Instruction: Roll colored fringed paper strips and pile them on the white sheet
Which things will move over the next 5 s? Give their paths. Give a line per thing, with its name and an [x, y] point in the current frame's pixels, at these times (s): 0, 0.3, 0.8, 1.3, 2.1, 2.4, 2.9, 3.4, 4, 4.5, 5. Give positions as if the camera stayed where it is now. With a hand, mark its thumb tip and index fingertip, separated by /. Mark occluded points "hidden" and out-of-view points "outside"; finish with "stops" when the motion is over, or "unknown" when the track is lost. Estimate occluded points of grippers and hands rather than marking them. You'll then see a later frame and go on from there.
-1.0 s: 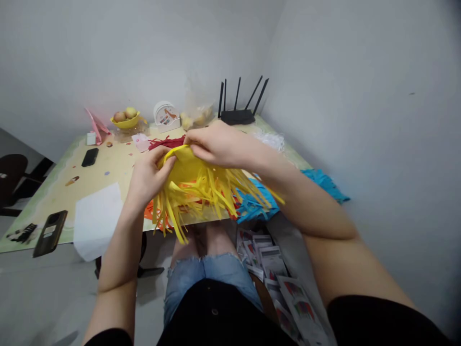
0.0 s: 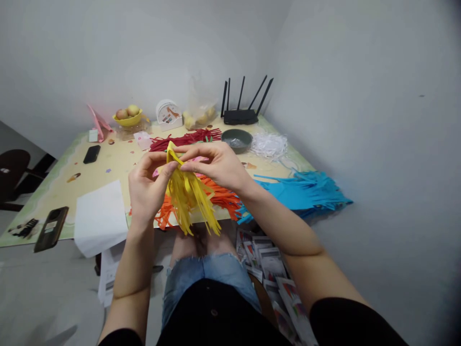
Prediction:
stack of yellow fringed paper: [186, 186] [187, 187] [189, 189] [190, 191] [187, 192] [188, 192] [188, 191] [188, 192] [187, 191] [194, 195] [191, 192]
left hand: [179, 163]/[172, 160] [181, 165]/[171, 161] [176, 163]/[174, 160] [182, 170]/[174, 165] [182, 175]/[178, 174] [184, 176]/[179, 174] [183, 171]/[179, 174] [181, 169]/[178, 173] [179, 166]/[176, 171] [182, 163]/[167, 154] [174, 161]/[177, 151]
right hand: [178, 168]/[178, 166] [178, 171]/[179, 167] [180, 170]/[187, 170] [182, 167]/[188, 173] [181, 169]/[186, 175] [182, 169]/[185, 175] [184, 171]/[185, 174] [187, 168]/[188, 172] [184, 170]/[187, 171] [183, 167]/[180, 167] [188, 160]/[186, 162]

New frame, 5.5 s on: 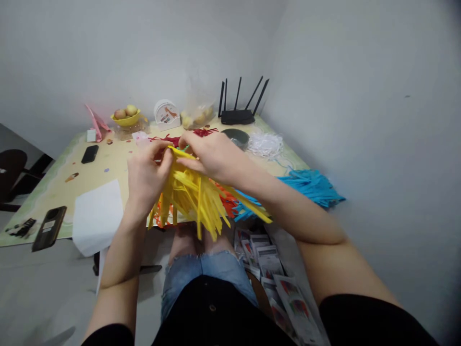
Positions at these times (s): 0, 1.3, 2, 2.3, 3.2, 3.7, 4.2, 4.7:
stack of yellow fringed paper: [192, 189] [176, 128] [185, 123] [219, 136] [268, 152] [268, 155] [266, 154] [262, 157]
right hand: [179, 156]/[180, 151] [197, 130]/[192, 128] [184, 133]/[182, 132] [228, 147]/[223, 147] [287, 157]/[283, 146] [294, 158]/[288, 147] [307, 146]/[304, 143] [266, 156]/[271, 148]

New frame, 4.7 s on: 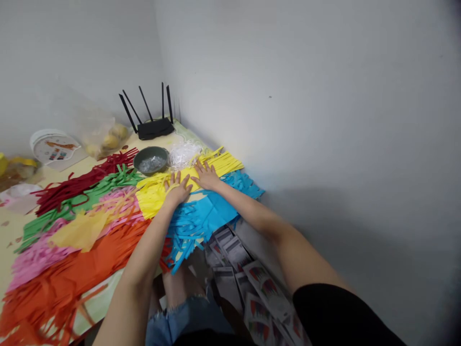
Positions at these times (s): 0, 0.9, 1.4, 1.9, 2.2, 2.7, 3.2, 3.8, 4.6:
single pale yellow fringed paper strip: [83, 231] [83, 231] [94, 232] [84, 240] [60, 251] [74, 273] [70, 310] [61, 298] outside
bundle of white strings: [185, 154] [163, 124] [173, 160] stops
left hand: [191, 186]/[189, 175] [192, 189]/[191, 183] [88, 249]/[89, 228] [59, 259]/[62, 248] [27, 278]/[35, 253] [67, 298]/[63, 274] outside/[20, 343] [26, 341]/[38, 324] outside
right hand: [191, 177]/[195, 165] [171, 130]/[169, 126] [160, 200]/[156, 193] [90, 240]/[86, 236] [70, 255]/[75, 251] [64, 288]/[82, 290] [67, 307]/[72, 300] [59, 328]/[77, 311] outside

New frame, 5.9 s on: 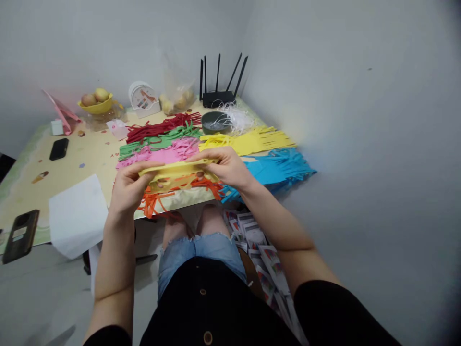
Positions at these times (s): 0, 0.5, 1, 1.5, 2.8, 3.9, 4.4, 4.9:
single pale yellow fringed paper strip: [178, 172] [177, 170] [179, 172] [176, 172] [177, 182] [172, 179] [164, 155] [168, 183]
left hand: [158, 173]/[160, 172] [164, 175]/[157, 178] [163, 175]/[158, 173] [161, 176]/[159, 180] [167, 189]/[170, 187] [165, 178]/[170, 174] [160, 157]/[164, 156] [152, 164]/[154, 172]
right hand: [194, 165]/[191, 170] [193, 166]/[191, 166] [195, 168]/[194, 166] [191, 168]/[186, 170] [191, 182]/[185, 183] [171, 181]/[169, 181] [165, 158]/[161, 158] [205, 122]/[208, 119]

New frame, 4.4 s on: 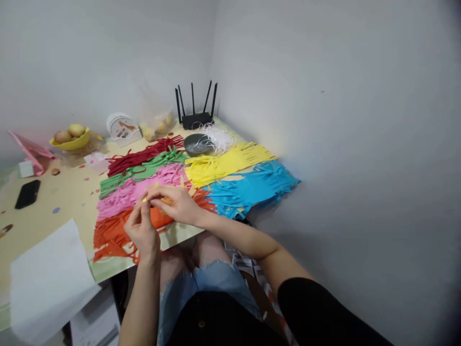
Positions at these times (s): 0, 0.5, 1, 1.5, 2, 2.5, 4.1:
single pale yellow fringed paper strip: [148, 199] [157, 220] [156, 220] [143, 219] [143, 266] [149, 279] [32, 255]
left hand: [145, 202]/[149, 199] [136, 212]/[140, 218] [145, 210]/[145, 214] [149, 202]/[151, 203] [147, 228]/[149, 226] [148, 236]/[145, 235] [66, 228]/[71, 228]
right hand: [150, 204]/[146, 204] [189, 147]/[192, 144] [190, 144]/[190, 143] [150, 205]/[152, 201] [146, 228]/[147, 225] [142, 241]/[146, 230] [173, 231]/[172, 226]

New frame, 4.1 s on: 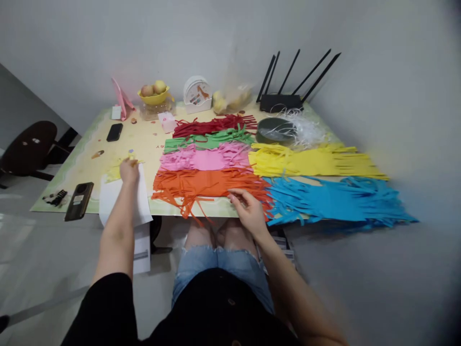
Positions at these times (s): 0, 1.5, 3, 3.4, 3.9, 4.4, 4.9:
single pale yellow fringed paper strip: [117, 170] [131, 157] stops
left hand: [136, 162]/[139, 162] [212, 188]/[212, 189] [201, 173]/[199, 172] [206, 174]/[208, 175] [203, 173]/[202, 175] [201, 168]/[202, 165] [203, 172]/[204, 171]
right hand: [231, 196]/[228, 192] [223, 188]/[221, 188] [221, 170]/[222, 169] [217, 172]/[214, 171] [221, 171]/[222, 171] [226, 164]/[222, 160] [221, 169]/[221, 167]

